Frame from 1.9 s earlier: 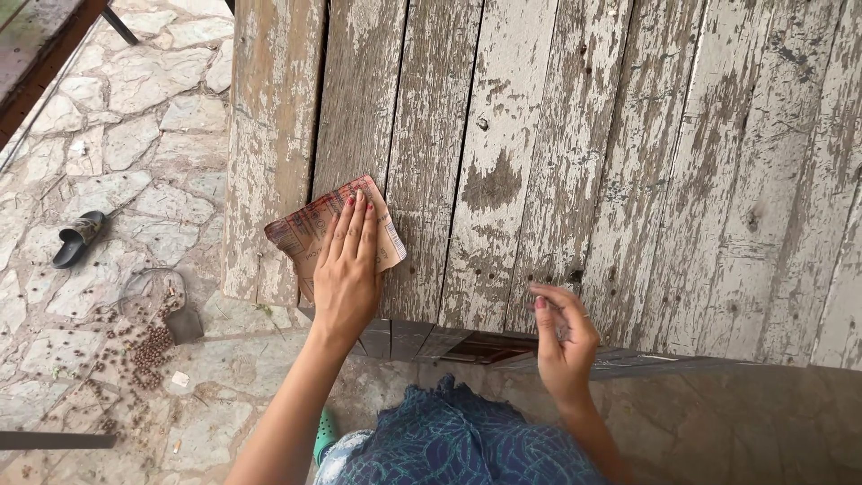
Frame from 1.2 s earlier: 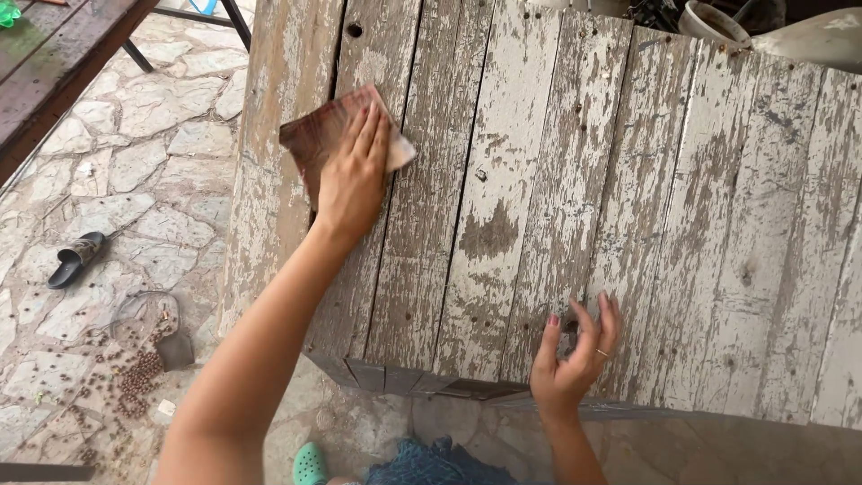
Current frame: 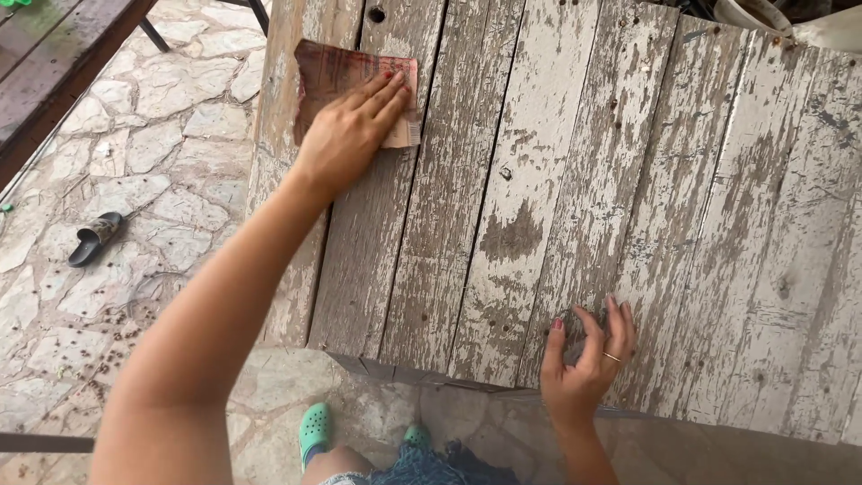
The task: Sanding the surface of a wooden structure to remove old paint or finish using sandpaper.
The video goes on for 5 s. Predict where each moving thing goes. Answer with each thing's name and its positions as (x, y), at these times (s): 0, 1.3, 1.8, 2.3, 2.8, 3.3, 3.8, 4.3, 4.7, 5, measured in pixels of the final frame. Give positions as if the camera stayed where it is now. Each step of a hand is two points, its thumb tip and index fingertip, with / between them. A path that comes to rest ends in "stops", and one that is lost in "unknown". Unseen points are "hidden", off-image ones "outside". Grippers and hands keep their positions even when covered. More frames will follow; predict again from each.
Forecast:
reddish sandpaper sheet: (356, 94) (415, 47) (397, 133) (410, 142) (407, 142) (376, 119) (386, 150) (379, 206) (382, 83) (370, 58)
left hand: (372, 121)/(411, 88) (458, 69)/outside (420, 155)/(443, 99) (438, 178)/(453, 116) (430, 168)/(436, 118) (387, 153)/(400, 98) (386, 192)/(418, 142) (377, 233)/(409, 184) (390, 119)/(410, 63) (376, 104)/(400, 43)
right hand: (556, 323)/(578, 311) (556, 314)/(599, 300) (557, 314)/(600, 298) (558, 315)/(598, 298) (559, 324)/(597, 303) (549, 319)/(584, 297) (551, 324)/(577, 299) (561, 331)/(590, 305) stops

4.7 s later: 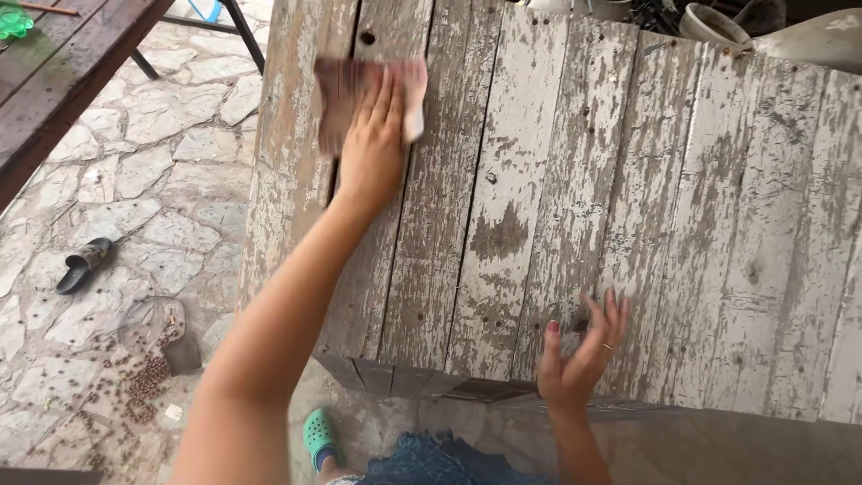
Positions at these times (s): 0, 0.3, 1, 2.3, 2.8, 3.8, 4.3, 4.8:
reddish sandpaper sheet: (370, 102) (358, 79) (369, 63) (367, 258) (349, 322) (351, 330) (363, 274) (376, 179)
left hand: (380, 135)/(396, 83) (365, 122)/(387, 65) (384, 102)/(398, 48) (366, 278)/(399, 233) (353, 339)/(377, 299) (357, 343)/(380, 305) (367, 297)/(388, 258) (384, 203)/(403, 163)
right hand: (555, 327)/(583, 300) (549, 327)/(581, 300) (536, 323)/(577, 294) (535, 321)/(574, 297) (531, 327)/(572, 295) (536, 334)/(577, 299) stops

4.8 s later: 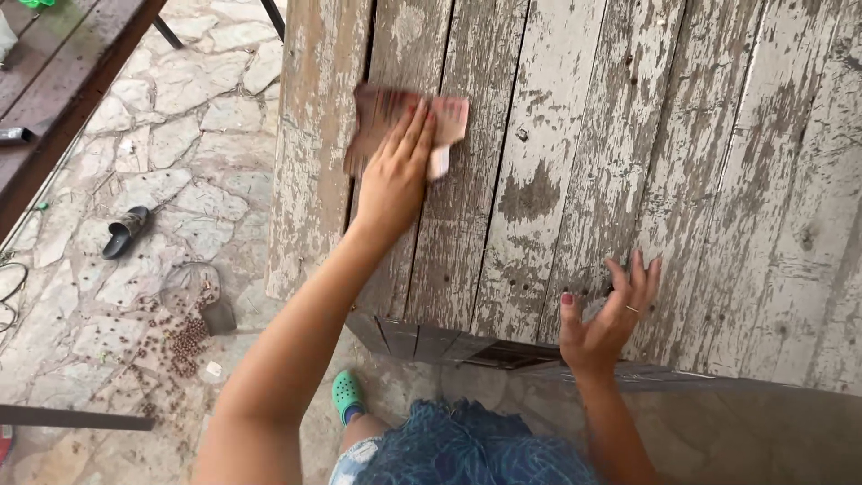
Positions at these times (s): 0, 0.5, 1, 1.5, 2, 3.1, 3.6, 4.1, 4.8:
reddish sandpaper sheet: (405, 133) (406, 192) (410, 138) outside (398, 198) (480, 345) (464, 307) (461, 299) (457, 251)
left hand: (413, 159)/(434, 117) (397, 228)/(436, 178) (414, 168)/(438, 119) outside (389, 231)/(420, 210) (432, 374)/(450, 368) (324, 382)/(347, 381) (320, 379)/(344, 372) (323, 374)/(346, 366)
right hand: (568, 296)/(609, 260) (587, 295)/(625, 265) (585, 288)/(631, 267) (581, 288)/(629, 266) (572, 293)/(618, 266) (516, 345)/(512, 333) (407, 322)/(440, 289) (418, 311)/(438, 279) (448, 262)/(444, 233)

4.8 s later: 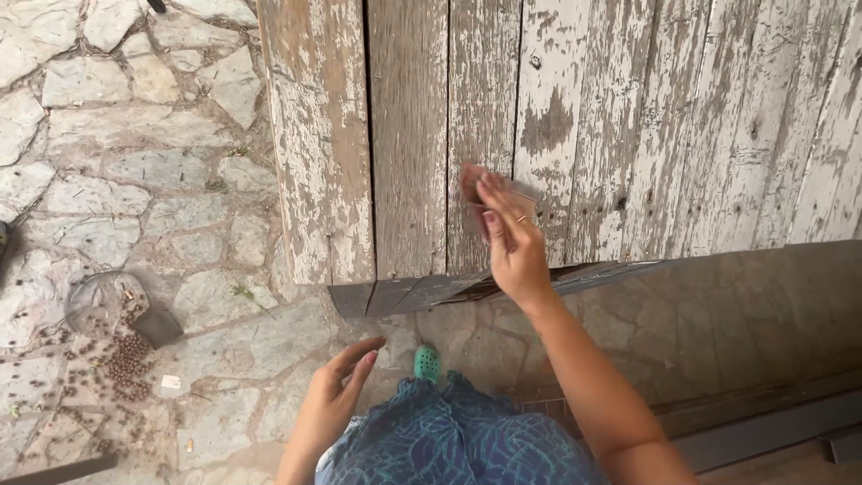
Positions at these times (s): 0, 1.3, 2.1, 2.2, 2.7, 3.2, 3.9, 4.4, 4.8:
reddish sandpaper sheet: (497, 202) (474, 115) (474, 114) (473, 114) (474, 114) (475, 115) (460, 154) (450, 64) (424, 151)
left hand: (375, 358)/(388, 343) (352, 400)/(359, 377) (358, 395)/(364, 375) (357, 395)/(364, 373) (357, 390)/(361, 369) (362, 389)/(366, 367) (360, 390)/(367, 369) (364, 384)/(371, 364) (356, 376)/(365, 358)
right hand: (489, 215)/(479, 186) (442, 143)/(430, 108) (433, 146)/(432, 111) (433, 148)/(431, 112) (439, 145)/(432, 112) (439, 145)/(434, 111) (440, 180)/(421, 146) (423, 107)/(411, 53) (422, 164)/(379, 130)

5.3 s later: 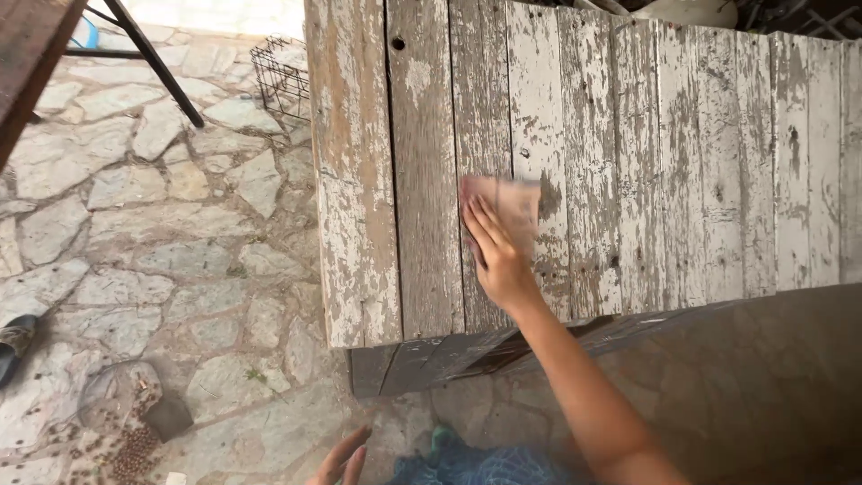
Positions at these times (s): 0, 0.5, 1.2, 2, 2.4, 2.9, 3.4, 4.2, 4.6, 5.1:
reddish sandpaper sheet: (500, 216) (503, 258) (505, 242) (500, 266) (508, 328) (518, 309) (520, 334) (532, 283) (524, 260) (494, 285)
left hand: (365, 452)/(373, 433) (373, 433)/(380, 412) (379, 437)/(387, 419) (377, 435)/(381, 411) (372, 438)/(378, 414) (377, 439)/(381, 418) (379, 442)/(383, 421) (379, 436)/(382, 417) (377, 436)/(379, 418) (376, 440)/(375, 420)
right hand: (470, 238)/(460, 211) (484, 273)/(470, 241) (472, 268)/(472, 238) (478, 295)/(469, 263) (481, 339)/(483, 314) (487, 332)/(492, 307) (495, 353)/(489, 331) (517, 308)/(513, 275) (505, 289)/(501, 257) (471, 301)/(464, 274)

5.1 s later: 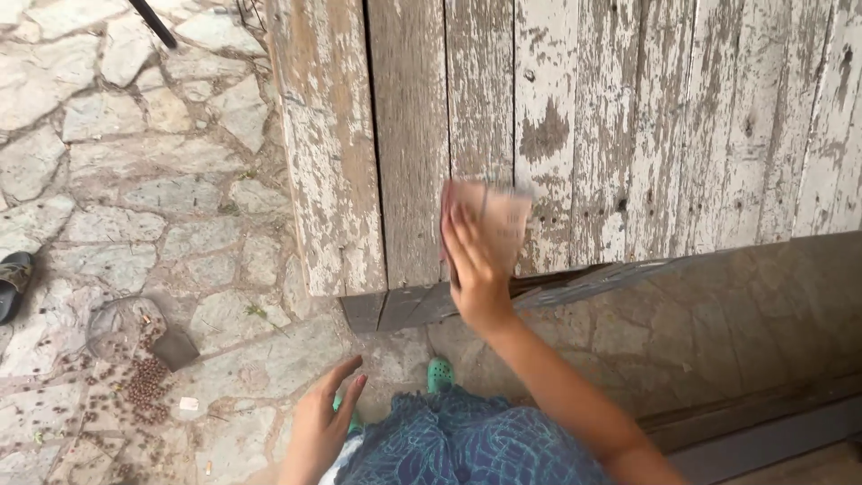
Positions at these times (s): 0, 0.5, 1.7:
reddish sandpaper sheet: (485, 225) (461, 246) (476, 148)
right hand: (461, 242)/(452, 213) (459, 279)/(436, 261) (458, 186)/(453, 143)

